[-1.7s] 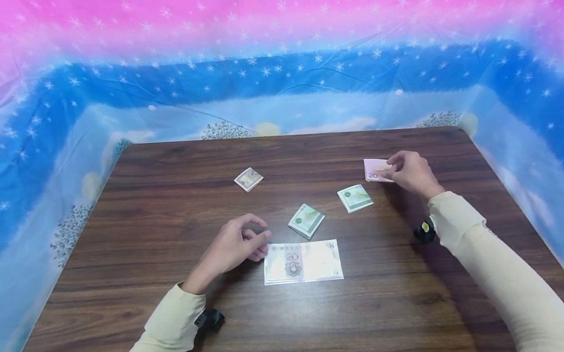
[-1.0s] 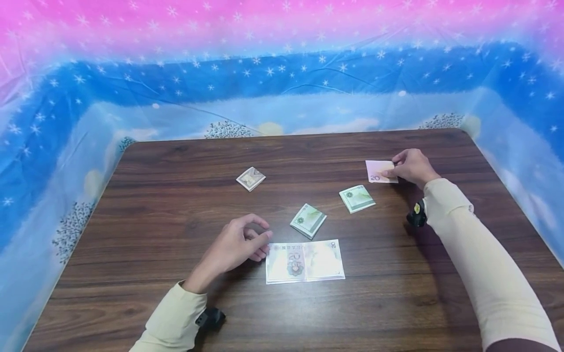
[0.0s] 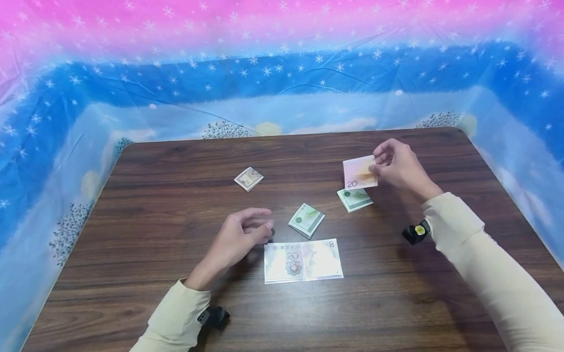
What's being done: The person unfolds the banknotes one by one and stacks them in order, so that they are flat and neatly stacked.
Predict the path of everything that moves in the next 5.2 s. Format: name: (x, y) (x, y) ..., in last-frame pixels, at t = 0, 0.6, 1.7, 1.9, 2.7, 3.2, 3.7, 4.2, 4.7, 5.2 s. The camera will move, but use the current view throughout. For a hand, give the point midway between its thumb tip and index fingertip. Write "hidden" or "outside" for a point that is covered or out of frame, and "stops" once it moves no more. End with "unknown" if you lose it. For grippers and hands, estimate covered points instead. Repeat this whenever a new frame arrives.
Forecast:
pink 20 banknote: (360, 172) (318, 204) (296, 219) (295, 219) (299, 224) (302, 225) (300, 237) (302, 254) (302, 260) (302, 260)
left hand: (267, 218) (274, 216) (281, 212) (285, 212) (283, 214) (272, 218) (268, 229) (271, 244) (271, 247) (272, 236)
right hand: (364, 163) (325, 191) (294, 214) (291, 217) (300, 220) (313, 217) (318, 228) (322, 242) (324, 244) (348, 204)

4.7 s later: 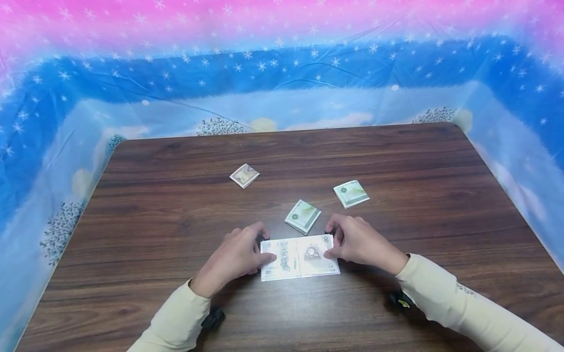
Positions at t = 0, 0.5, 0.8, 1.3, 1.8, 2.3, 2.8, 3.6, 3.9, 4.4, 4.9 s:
green 2 banknote: (351, 194) (351, 194) (348, 194) (349, 196) (351, 195) (335, 198) (301, 220) (295, 220) (294, 224) (297, 229) (302, 237)
left hand: (267, 245) (268, 233) (269, 231) (269, 231) (268, 231) (273, 222) (283, 220) (287, 222) (287, 222) (282, 223) (272, 232)
right hand: (320, 241) (344, 201) (349, 189) (346, 190) (349, 184) (336, 188) (306, 210) (290, 222) (285, 225) (298, 223) (311, 226)

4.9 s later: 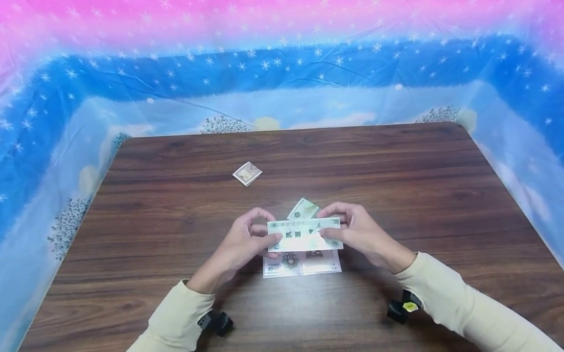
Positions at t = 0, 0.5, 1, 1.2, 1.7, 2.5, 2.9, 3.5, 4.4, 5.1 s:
green 2 banknote: (304, 235) (301, 250) (301, 255) stops
green 2 banknote: (303, 209) (303, 209) (303, 209) (303, 209) (303, 213) (306, 210) (303, 203) (289, 209) (289, 207) (293, 214)
left hand: (274, 230) (273, 243) (273, 248) (274, 247) (274, 233) (274, 228) (274, 217) (272, 210) (281, 208) (277, 206)
right hand: (313, 224) (313, 238) (312, 242) (312, 238) (308, 211) (315, 203) (312, 201) (300, 208) (285, 213) (296, 213)

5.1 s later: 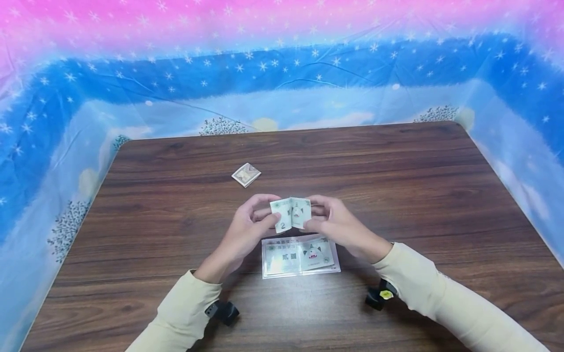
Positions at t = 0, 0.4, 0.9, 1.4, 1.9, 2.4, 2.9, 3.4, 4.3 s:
green 2 banknote: (291, 214) (297, 219) (298, 233) (297, 250) (298, 253) stops
small brown banknote: (246, 175) (246, 175) (246, 175) (246, 175) (246, 175) (246, 175) (246, 173) (264, 179) (283, 184)
left hand: (275, 206) (271, 214) (271, 228) (272, 246) (271, 244) (246, 201) (248, 190) (262, 197) (278, 205)
right hand: (294, 213) (304, 214) (311, 223) (309, 237) (310, 238) (306, 199) (289, 182) (283, 179) (290, 178)

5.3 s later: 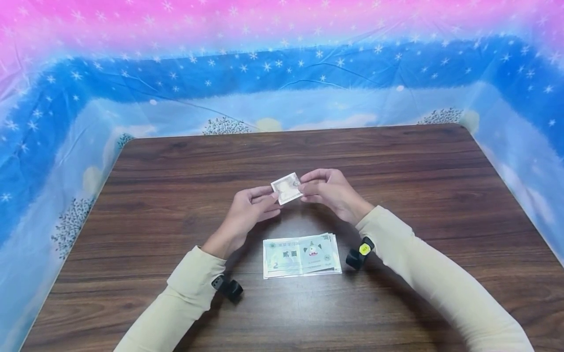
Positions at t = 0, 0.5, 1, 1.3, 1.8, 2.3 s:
small brown banknote: (286, 189) (284, 195) (288, 198) (288, 201) (296, 214) (298, 234)
left hand: (272, 192) (273, 192) (282, 195) (282, 198) (275, 209) (275, 231)
right hand: (294, 186) (289, 195) (282, 203) (283, 206) (302, 212) (311, 229)

